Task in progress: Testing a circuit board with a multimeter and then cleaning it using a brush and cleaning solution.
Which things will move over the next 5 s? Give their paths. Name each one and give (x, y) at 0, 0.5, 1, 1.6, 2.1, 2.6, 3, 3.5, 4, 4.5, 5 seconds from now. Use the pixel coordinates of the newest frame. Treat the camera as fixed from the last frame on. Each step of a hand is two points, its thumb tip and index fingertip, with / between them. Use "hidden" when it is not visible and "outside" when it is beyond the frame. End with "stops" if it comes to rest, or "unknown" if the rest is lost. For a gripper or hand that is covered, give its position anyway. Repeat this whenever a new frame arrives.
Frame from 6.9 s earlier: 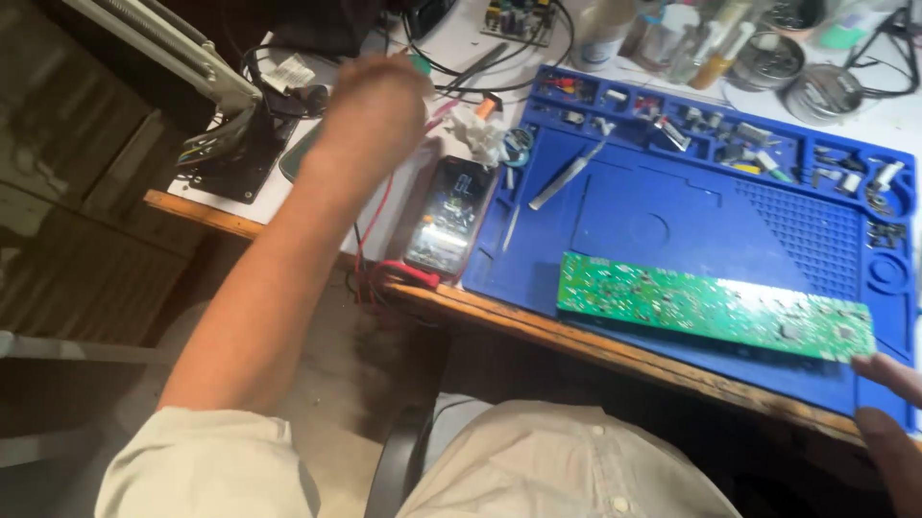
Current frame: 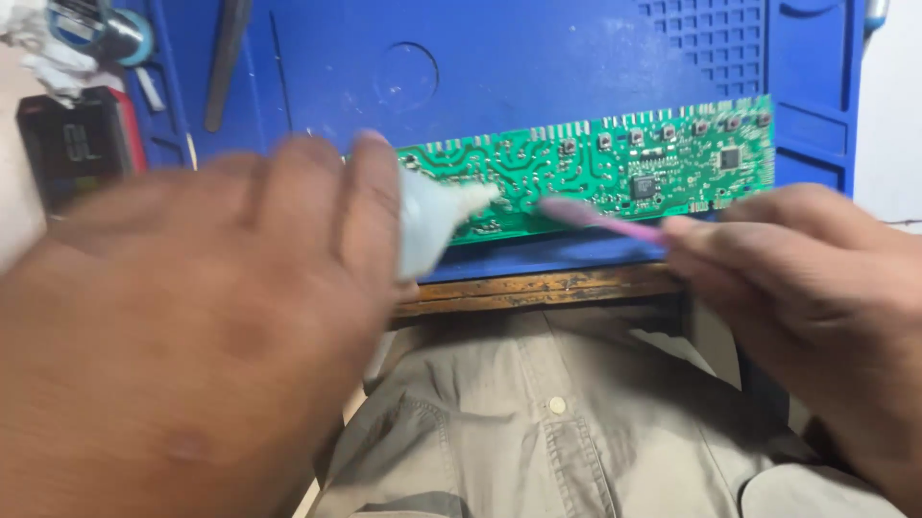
long green circuit board: (533, 180) (533, 180) (533, 180) (533, 180) (525, 229) (547, 261) (537, 261) (526, 269) (526, 268) (532, 271) (541, 265)
pink toothbrush: (648, 233) (712, 194) (776, 193) (802, 210) (785, 230) (734, 278) (726, 292) (742, 270) (790, 219) (792, 219) (775, 251)
translucent squeeze bottle: hidden hidden hidden outside (466, 34) stops
right hand: (684, 252)/(677, 225) (742, 215)/(756, 182) (805, 209)/(825, 182) (812, 228)/(829, 200) (795, 244)/(813, 221) (750, 311)/(764, 288) (767, 309)/(779, 291) (779, 291)/(793, 274) (802, 242)/(820, 226) (786, 249)/(800, 237) (782, 271)/(795, 257)

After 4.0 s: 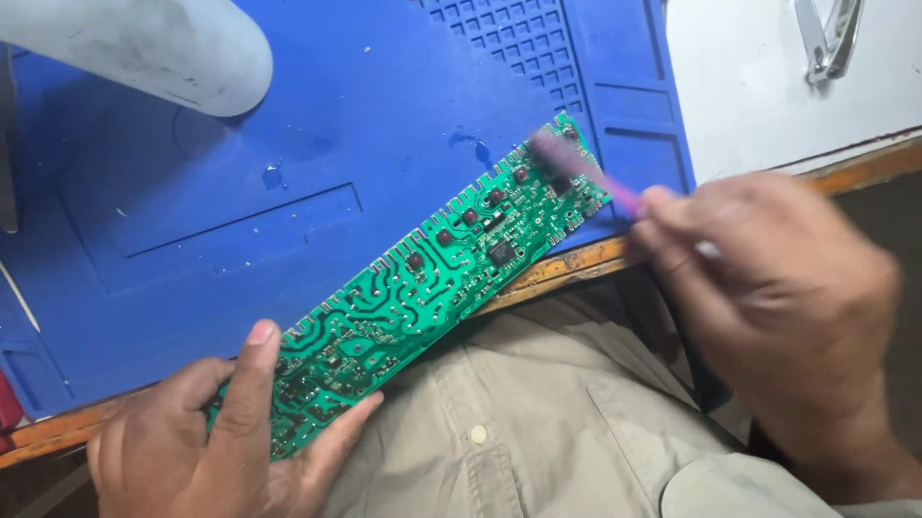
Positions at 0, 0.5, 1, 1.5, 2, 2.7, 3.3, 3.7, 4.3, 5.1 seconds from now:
long green circuit board: (411, 292) (417, 294) (425, 286) (421, 286) (417, 287) (419, 281) (435, 273) (442, 276) (442, 279) (435, 291)
pink toothbrush: (627, 199) (627, 199) (622, 232) (614, 237) (596, 282) (534, 327) (488, 324) (490, 294) (554, 252) (538, 300)
left hand: (370, 404)/(261, 323) (376, 401)/(266, 327) (378, 404)/(270, 322) (381, 402)/(271, 319) (375, 408)/(267, 318) (370, 400)/(261, 311) (393, 387)/(257, 327) (393, 388)/(255, 333) (389, 386)/(267, 334) (391, 387)/(277, 337)
right hand: (643, 219)/(654, 200) (629, 230)/(637, 215) (633, 251)/(639, 235) (630, 275)/(621, 269) (620, 293)/(622, 268) (570, 331)/(586, 327) (526, 333)/(523, 313) (510, 331)/(505, 310) (572, 275)/(577, 254) (560, 310)/(552, 285)

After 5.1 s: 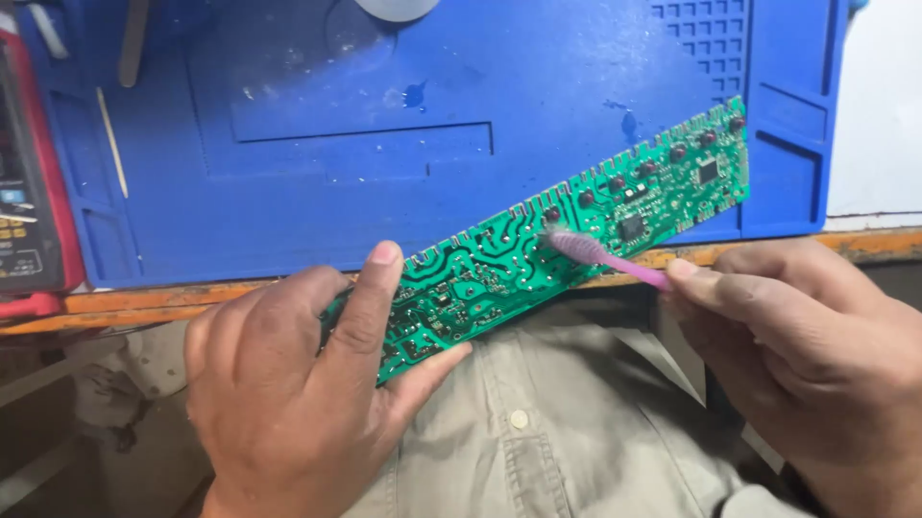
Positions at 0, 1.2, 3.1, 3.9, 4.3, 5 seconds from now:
long green circuit board: (536, 248) (514, 245) (509, 163) (486, 146) (493, 148) (490, 157)
pink toothbrush: (651, 276) (723, 210) outside outside outside outside
crumpled white tissue: hidden hidden outside (520, 112) (576, 25) (562, 105)
left hand: (468, 335)/(381, 251) (446, 352)/(370, 239) outside (417, 248)/(303, 120) (411, 250)/(304, 124) (405, 259)/(308, 152)
right hand: (671, 292)/(676, 262) (763, 217)/(772, 207) (734, 190)/(663, 127) (541, 110)/(552, 93) (560, 50)/(566, 83) (568, 115)/(583, 113)

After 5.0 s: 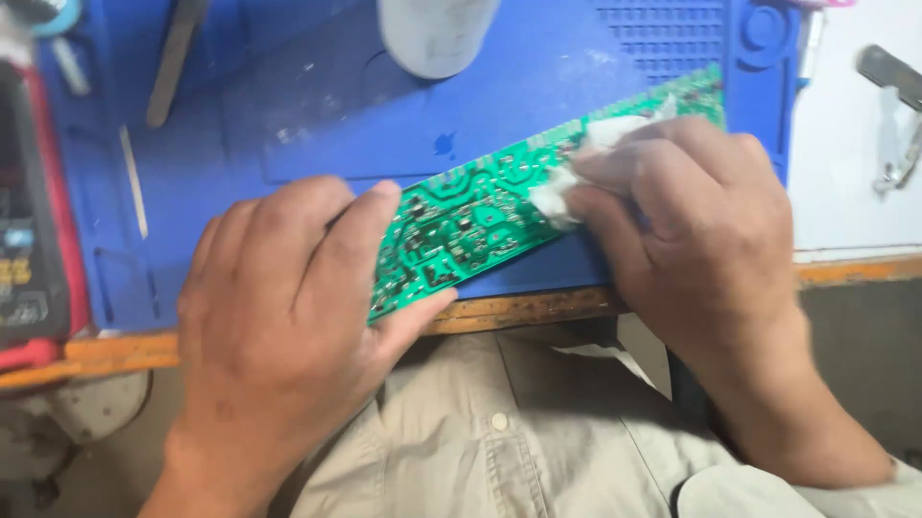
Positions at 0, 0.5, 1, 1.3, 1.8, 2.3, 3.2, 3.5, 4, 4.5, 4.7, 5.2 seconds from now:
long green circuit board: (526, 201) (536, 197) (538, 205) (531, 201) (518, 201) (517, 164) (533, 226) (543, 226) (544, 234) (544, 241) (538, 240) (534, 238)
crumpled white tissue: (591, 161) (682, 74) (707, 74) (715, 76) (649, 145) (664, 178) (675, 253) (647, 208) (671, 187) (630, 194) (671, 203) (706, 180)
left hand: (442, 291)/(376, 197) (438, 285)/(379, 204) (440, 289)/(375, 211) (440, 291)/(367, 206) (441, 305)/(364, 205) (438, 288)/(353, 210) (448, 325)/(380, 234) (448, 331)/(389, 239) (448, 330)/(387, 242) (448, 323)/(390, 251) (444, 328)/(386, 251) (443, 327)/(378, 247)
right hand: (595, 169)/(609, 169) (678, 83)/(684, 98) (744, 78)/(745, 75) (746, 79)/(759, 81) (681, 121)/(681, 122) (658, 198)/(688, 193) (681, 247)/(688, 234) (642, 216)/(649, 214) (686, 190)/(686, 172) (656, 187)/(662, 180) (678, 214)/(699, 185) (715, 186)/(734, 182)

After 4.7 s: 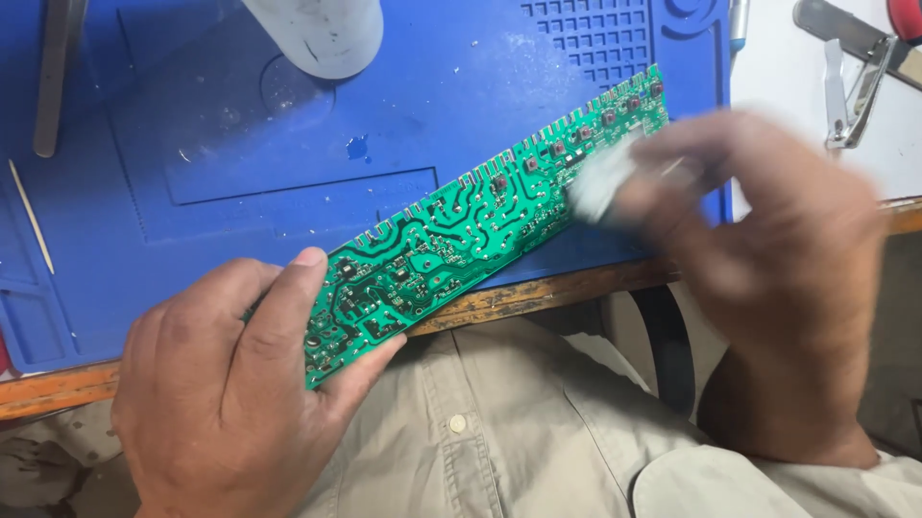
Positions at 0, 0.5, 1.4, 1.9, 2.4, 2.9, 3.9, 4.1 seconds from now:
long green circuit board: (475, 230) (472, 229) (467, 226) (457, 225) (473, 215) (413, 243) (403, 244) (416, 238)
crumpled white tissue: (605, 181) (642, 153) (670, 51) (637, 144) (536, 204) (446, 193) (350, 275) (339, 301)
left hand: (389, 329)/(306, 257) (388, 329)/(300, 253) (375, 332)/(295, 235) (372, 326)/(293, 227) (377, 325)/(299, 222) (376, 332)/(255, 224) (384, 322)/(245, 229) (372, 322)/(247, 225)
right hand: (614, 192)/(631, 159) (651, 158)/(670, 153) (701, 60)/(709, 68) (684, 148)/(702, 131) (569, 184)/(583, 181) (445, 208)/(460, 197) (361, 258)/(370, 266) (357, 287)/(360, 272)

